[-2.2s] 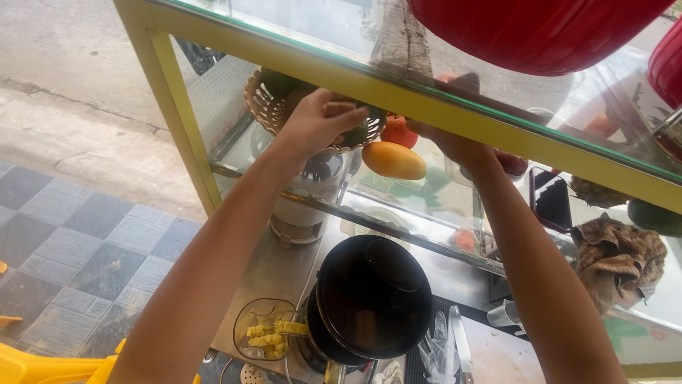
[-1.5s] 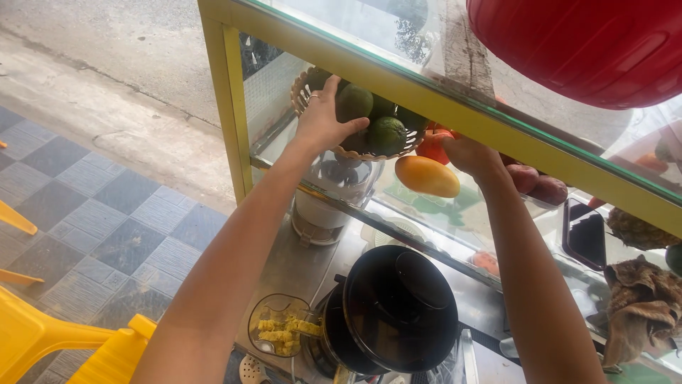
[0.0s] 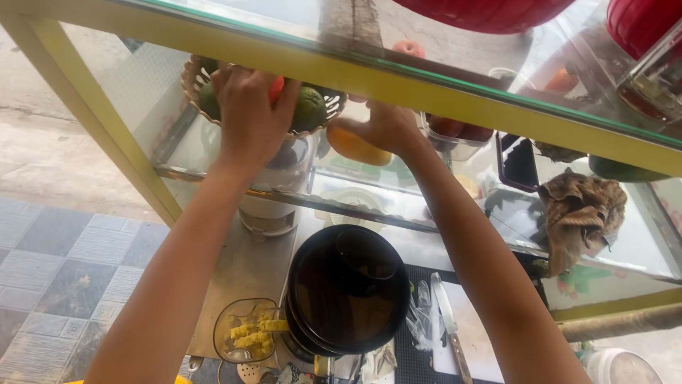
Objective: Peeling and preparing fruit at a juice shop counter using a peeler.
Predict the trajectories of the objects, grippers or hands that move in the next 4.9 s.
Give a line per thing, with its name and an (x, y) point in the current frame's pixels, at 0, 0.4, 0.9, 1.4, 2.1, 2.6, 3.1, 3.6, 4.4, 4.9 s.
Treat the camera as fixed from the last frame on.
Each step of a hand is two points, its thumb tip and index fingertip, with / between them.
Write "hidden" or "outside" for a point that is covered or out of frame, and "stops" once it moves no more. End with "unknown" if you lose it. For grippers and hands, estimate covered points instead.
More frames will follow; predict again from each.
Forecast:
yellow mango: (358, 144) (402, 98) (352, 87) (299, 75) (194, 68) (191, 65) (191, 65) (191, 65) hidden hidden
large red apple: (273, 90) (262, 66) (258, 77) (253, 89) (238, 101) (236, 93) (267, 84) stops
left hand: (300, 78)/(288, 60) (352, 110)/(371, 87) (257, 85)/(203, 44) (231, 96)/(193, 57) (239, 98)/(216, 77) (240, 102)/(214, 70) (354, 144)/(354, 115) (421, 168)/(392, 166) (466, 251)/(477, 252) (427, 313)/(440, 318)
right hand: (335, 113)/(347, 82) (384, 119)/(409, 79) (314, 63)/(316, 58) (294, 96)/(304, 60) (210, 48)/(217, 51) (250, 82)/(248, 69) (407, 131)/(405, 113) (456, 169)/(454, 160) (477, 264)/(477, 230) (440, 329)/(435, 303)

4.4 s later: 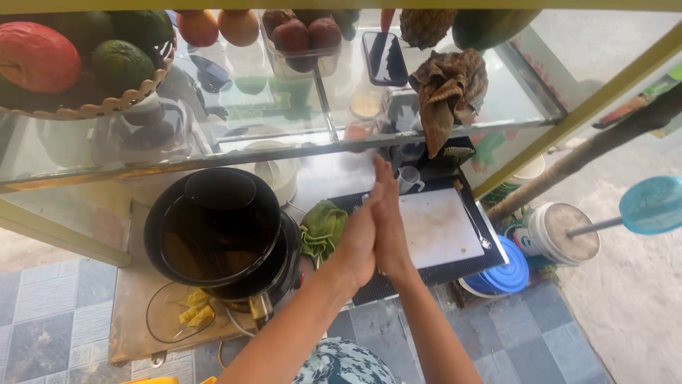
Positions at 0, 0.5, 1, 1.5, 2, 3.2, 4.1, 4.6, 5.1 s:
green cloth: (323, 229) (323, 229) (331, 228) (345, 206) (353, 198) (321, 249) (338, 282) (395, 227) (449, 228)
stained white rag: (323, 310) (323, 310) (323, 310) (354, 288) (353, 285) (329, 288) (324, 289) (332, 293) (400, 257)
clear plastic glove: (370, 245) (370, 245) (370, 245) (370, 245) (370, 245) (370, 245) (370, 245) (371, 268) (388, 241)
white power cord: hidden (262, 324) (262, 324) (262, 324) (334, 241) (308, 247) (307, 243) (326, 260) (326, 260)
left hand: (371, 189)/(392, 185) (381, 255)/(397, 254) (347, 266)/(344, 253) (337, 284)/(330, 271) (345, 295)/(337, 289) (314, 284)/(317, 277) (310, 283)/(314, 280) (322, 296)/(319, 296) (395, 256)/(390, 255)
right hand: (379, 200)/(380, 163) (384, 270)/(377, 246) (333, 245)/(330, 204) (351, 197)/(345, 197) (341, 194)/(339, 188) (311, 270)/(304, 261) (310, 290)/(304, 276) (399, 216)/(391, 207) (452, 213)/(441, 207)

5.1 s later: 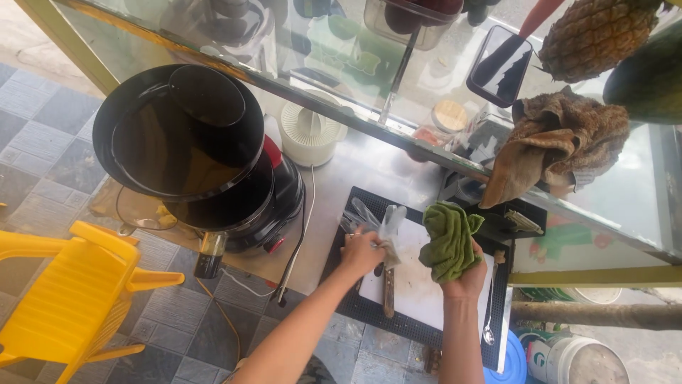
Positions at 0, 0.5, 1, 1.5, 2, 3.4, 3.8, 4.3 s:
green cloth: (450, 241) (375, 174) (343, 150) (296, 269) (331, 197) (368, 108) (345, 140) (343, 128)
stained white rag: (388, 253) (411, 249) stops
clear plastic glove: (382, 226) (399, 215) stops
white power cord: (309, 213) (309, 213) (298, 193) (299, 199) (300, 199) (309, 198) stops
left hand: (385, 250)/(380, 247) (362, 249)/(355, 235) (283, 251)/(279, 238) (279, 247)/(278, 236) (277, 253)/(277, 244) (326, 250)/(329, 236) (327, 216)/(333, 201) (320, 217)/(327, 206)
right hand: (473, 240)/(463, 228) (378, 163)/(379, 153) (323, 169)/(329, 148) (293, 292)/(277, 282) (317, 200)/(325, 179) (362, 119)/(366, 111) (357, 143)/(359, 136) (342, 141)/(343, 125)

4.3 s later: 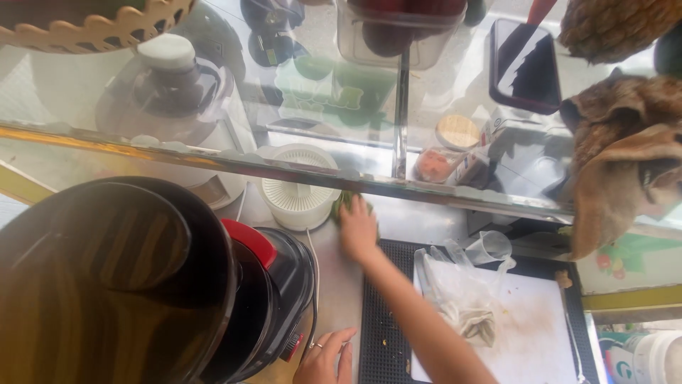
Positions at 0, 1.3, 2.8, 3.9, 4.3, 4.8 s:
green cloth: (345, 207) outside outside (177, 265) (218, 252) (113, 320)
left hand: (346, 347)/(351, 328) outside outside outside outside outside
right hand: (348, 223)/(344, 204) outside outside (177, 290)/(176, 267) (186, 282)/(198, 247) (123, 351)/(111, 315)

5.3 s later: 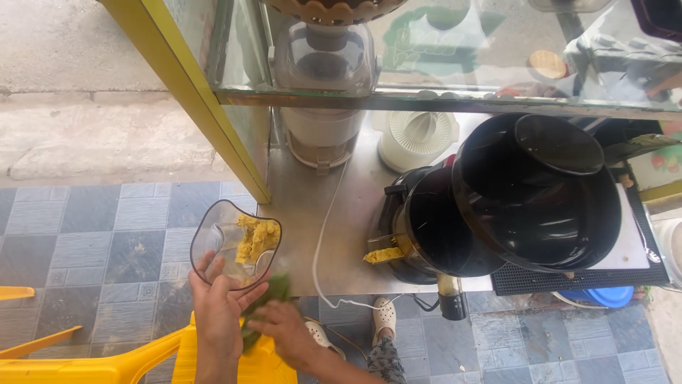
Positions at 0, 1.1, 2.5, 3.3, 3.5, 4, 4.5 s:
green cloth: (266, 306) (294, 119) (310, 213) (328, 268) (363, 280) (467, 267) (521, 283)
clear pulp container: (235, 245) (237, 246) (229, 231) (271, 226) (287, 227) (306, 237) (323, 257)
black juicer: (503, 211) (503, 211) (503, 211) (503, 211) (503, 211) (503, 211) (472, 247)
left hand: (229, 280)/(213, 252) (233, 281)/(214, 257) (225, 263)/(209, 242) (262, 250)/(253, 237) (274, 248)/(268, 237) (287, 251)/(277, 232) (293, 289)/(280, 283)
right hand: (277, 323)/(257, 312) (285, 127)/(289, 110) (312, 245)/(299, 226) (347, 308)/(333, 297) (390, 316)/(374, 306) (486, 259)/(477, 263) (519, 247)/(513, 219)

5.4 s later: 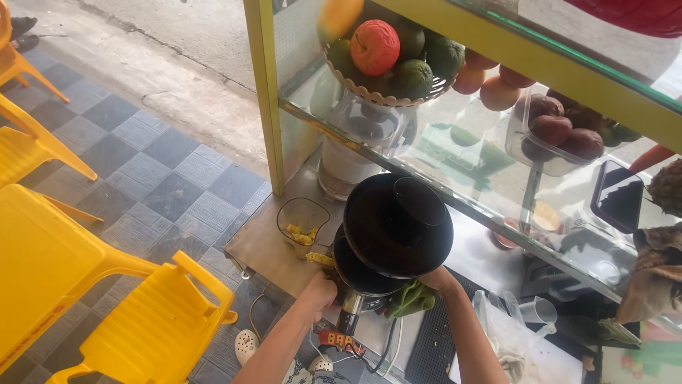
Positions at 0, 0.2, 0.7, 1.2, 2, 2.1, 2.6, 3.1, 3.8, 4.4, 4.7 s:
green cloth: (410, 299) (405, 301) (394, 299) (497, 264) (393, 113) (405, 109) (446, 112) (463, 150) (509, 171) (426, 144) (430, 233)
black juicer: (389, 241) (395, 243) (373, 234) (358, 204) stops
left hand: (332, 292)/(338, 266) (330, 279)/(335, 262) (317, 281)/(315, 251) (299, 178)/(306, 161) (347, 108)/(345, 111) (345, 107)/(342, 110) (345, 105)/(343, 108) (336, 102)/(333, 105) (472, 149)/(482, 139) (470, 160)/(471, 153) (416, 246)/(419, 242)
right hand: (405, 269)/(403, 259) (405, 272)/(403, 261) (399, 278)/(398, 256) (541, 211)/(527, 200) (379, 118)/(374, 111) (392, 111)/(389, 104) (429, 95)/(454, 91) (457, 158)/(459, 144) (505, 173)/(510, 169) (414, 160)/(417, 150) (428, 233)/(435, 220)

